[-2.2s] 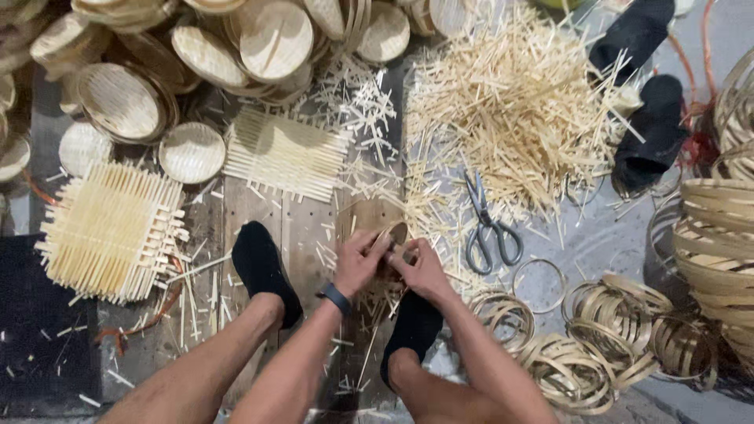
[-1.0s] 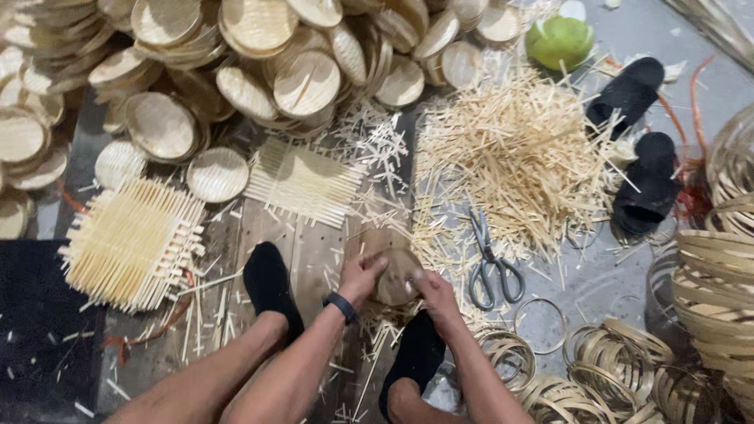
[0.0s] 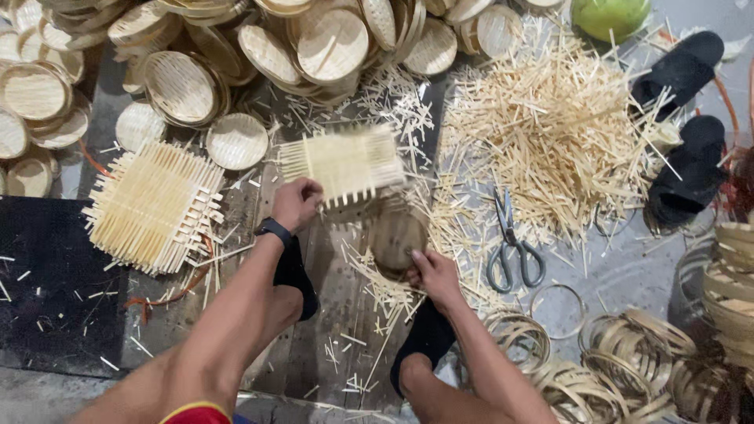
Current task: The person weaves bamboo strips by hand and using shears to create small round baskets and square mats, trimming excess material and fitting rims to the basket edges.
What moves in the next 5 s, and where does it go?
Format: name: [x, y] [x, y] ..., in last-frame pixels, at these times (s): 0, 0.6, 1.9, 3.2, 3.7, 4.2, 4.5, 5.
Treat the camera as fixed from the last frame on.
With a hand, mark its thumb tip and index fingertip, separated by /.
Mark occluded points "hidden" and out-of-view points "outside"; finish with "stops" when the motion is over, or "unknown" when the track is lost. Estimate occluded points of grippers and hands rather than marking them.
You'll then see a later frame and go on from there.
woven bamboo basket base: [344, 164] [400, 233] [405, 231] [394, 235] stops
thin bamboo rim ring: [557, 311] [557, 311] [565, 309] [397, 334] [372, 286] [377, 279] [374, 261] [397, 240]
left hand: [319, 198]/[319, 192] [366, 256]/[363, 246] [381, 261]/[402, 240] [378, 211]/[394, 257] [370, 209]/[375, 224] [374, 214]/[366, 230] [360, 201]/[367, 222] [375, 222]/[370, 215]
right hand: [415, 254]/[410, 264] [423, 249]/[427, 245] [563, 276]/[576, 276] [396, 257]/[398, 245] [437, 218]/[422, 239] [420, 223]/[430, 243] [429, 232]/[422, 241] [430, 232]/[435, 228]

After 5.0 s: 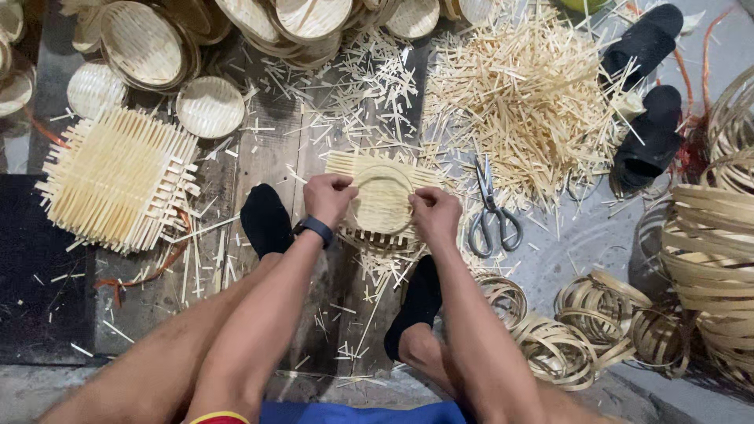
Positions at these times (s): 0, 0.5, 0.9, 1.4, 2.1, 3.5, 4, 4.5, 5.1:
wooden disc mold with handle: hidden hidden hidden hidden hidden hidden hidden [372, 204] [388, 213]
metal shears: [490, 208] [490, 208] [490, 208] [490, 208] [490, 208] [490, 208] [490, 208] [491, 211] [489, 230]
left hand: [355, 188]/[350, 181] [355, 190]/[349, 184] [352, 190]/[347, 186] [354, 192]/[349, 186] [367, 180]/[363, 174] [364, 177]/[359, 186] [377, 190]/[377, 177] [363, 234]/[368, 217] [381, 227]/[402, 204]
right hand: [412, 196]/[416, 193] [410, 197]/[415, 194] [409, 199]/[414, 191] [409, 200]/[414, 194] [412, 198]/[410, 211] [395, 177]/[399, 180] [509, 164]/[514, 164] [477, 249]/[499, 231] [483, 259]/[491, 248]

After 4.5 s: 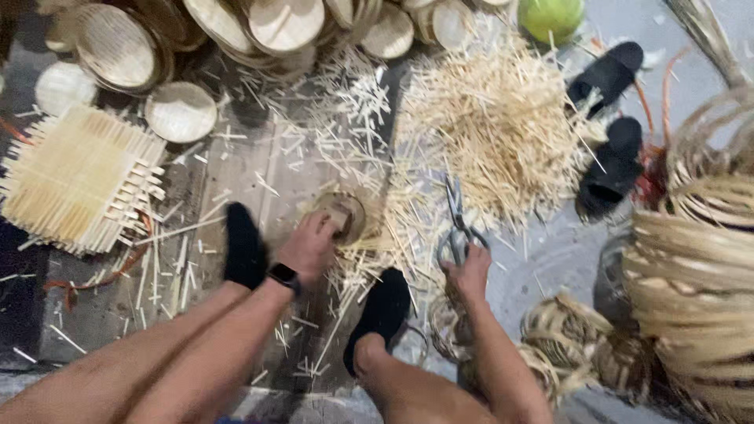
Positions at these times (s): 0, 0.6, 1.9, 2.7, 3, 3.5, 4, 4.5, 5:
wooden disc mold with handle: [341, 218] [356, 227] [352, 229] [355, 220] [357, 222] [357, 226] [361, 228] [358, 224] [359, 232]
woven bamboo basket base: [341, 218] [354, 227] [353, 228] [355, 220] [357, 222] [357, 224] [361, 228] [358, 224] [359, 232]
thin bamboo rim ring: [341, 218] [355, 227] [352, 229] [355, 220] [357, 222] [357, 225] [361, 228] [358, 224] [359, 232]
metal shears: [459, 226] [458, 244] [407, 232] [408, 224] [415, 226] [413, 228] [413, 228] [404, 221] [412, 231]
left hand: [331, 248]/[336, 231] [349, 241]/[370, 218] [355, 238]/[357, 209] [362, 236]/[356, 208] [348, 233]/[363, 215] [364, 240]/[356, 211] [352, 237]/[369, 216] [357, 240]/[373, 221] [355, 243]/[372, 236]
right hand: [446, 263]/[467, 246] [452, 273]/[461, 262] [414, 246]/[432, 236] [418, 244]/[437, 233] [431, 241]/[441, 229] [425, 246]/[439, 237] [423, 244]/[437, 235] [416, 246]/[434, 235] [431, 246]/[441, 244]

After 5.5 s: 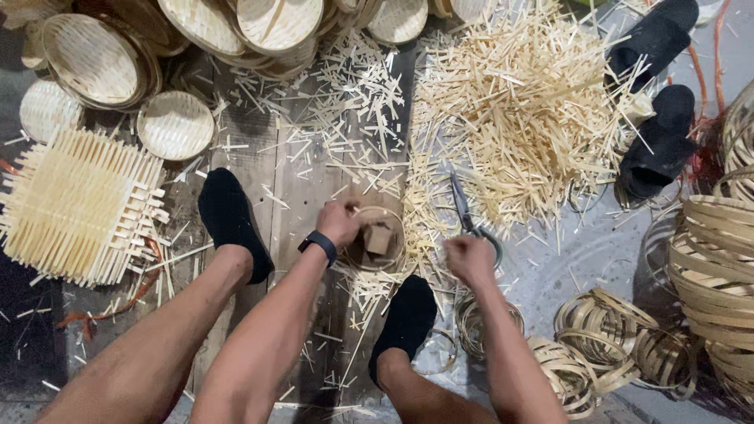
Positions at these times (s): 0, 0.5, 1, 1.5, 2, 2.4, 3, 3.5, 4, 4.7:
wooden disc mold with handle: [376, 238] [380, 244] [380, 229] [387, 238] [415, 240] [397, 251] [362, 233] stops
woven bamboo basket base: [376, 239] [380, 246] [380, 232] [376, 241] [340, 234] outside outside stops
thin bamboo rim ring: [376, 239] [380, 246] [380, 232] [376, 241] [340, 234] outside outside stops
small round bamboo basket: [174, 125] [174, 125] [174, 125] [174, 125] [174, 125] [174, 125] [174, 125] [149, 96] [66, 41] [72, 37]
stack of round bamboo baskets: [94, 59] [94, 59] [94, 59] [94, 59] [94, 59] [94, 59] [94, 59] [94, 59] [94, 59] [68, 1]
left hand: [364, 219]/[358, 208] [365, 218]/[362, 214] [361, 251]/[359, 249] [384, 227]/[379, 209] [343, 192]/[337, 200] [301, 82]/[299, 69] [318, 197]/[306, 186] [188, 132]/[186, 135] [116, 52]/[67, 78] [93, 49]/[95, 43]
right hand: [445, 248]/[451, 239] [406, 230]/[404, 235] [401, 245]/[404, 254] [384, 248]/[394, 242] [430, 248]/[414, 245] [412, 248]/[400, 249] [385, 235]/[381, 228] [390, 241]/[385, 246] [388, 247]/[388, 249] [387, 255]/[386, 255]

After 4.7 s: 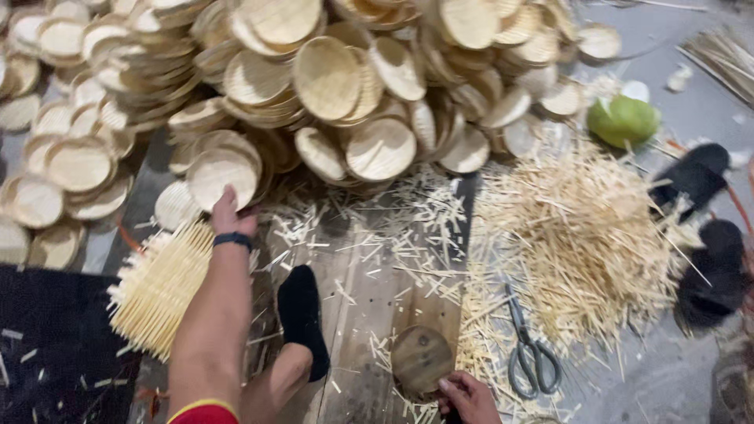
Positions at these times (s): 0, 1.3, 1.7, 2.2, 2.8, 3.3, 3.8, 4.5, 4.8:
wooden disc mold with handle: [422, 359] [410, 368] [411, 349] [410, 344] [395, 331] hidden hidden hidden hidden
small round bamboo basket: [222, 179] outside hidden hidden hidden hidden hidden hidden hidden
stack of round bamboo baskets: [227, 157] outside hidden hidden hidden hidden hidden hidden hidden
rectangular woven bamboo mat: [159, 286] [159, 286] [159, 286] [171, 280] [203, 286] [411, 335] [413, 334] stops
left hand: [229, 185]/[229, 180] outside [291, 197]/[280, 171] [199, 306]/[185, 306] [182, 315]/[182, 301] [376, 336]/[359, 307] [381, 335]/[373, 316] [405, 356]/[367, 336] [393, 362]/[393, 361]
right hand: [444, 385]/[441, 384] [433, 383]/[432, 383] [449, 362]/[441, 362] [435, 360]/[427, 360] [445, 349]/[442, 340] [440, 351]/[442, 342] [442, 352]/[441, 338] [440, 346]/[441, 335] [435, 343]/[437, 333]

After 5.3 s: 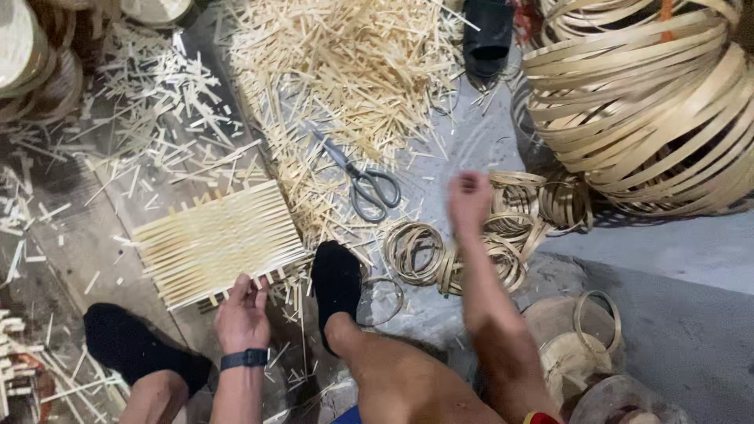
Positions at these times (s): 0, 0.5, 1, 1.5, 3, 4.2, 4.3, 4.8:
thin bamboo rim ring: hidden [484, 172] [447, 203] [395, 244] [187, 258] [259, 245] [264, 239] [256, 231]
left hand: [243, 280]/[237, 280] [298, 301]/[294, 297] [329, 313]/[318, 318] [352, 210]/[367, 219] [113, 246]/[142, 232] [213, 238]/[214, 236] [224, 239]/[218, 235] [221, 240]/[215, 236]
right hand: [456, 179]/[461, 175] [465, 198]/[466, 195] [439, 213]/[439, 213] [440, 253]/[428, 264] [202, 215]/[209, 229] [281, 215]/[287, 207] stops

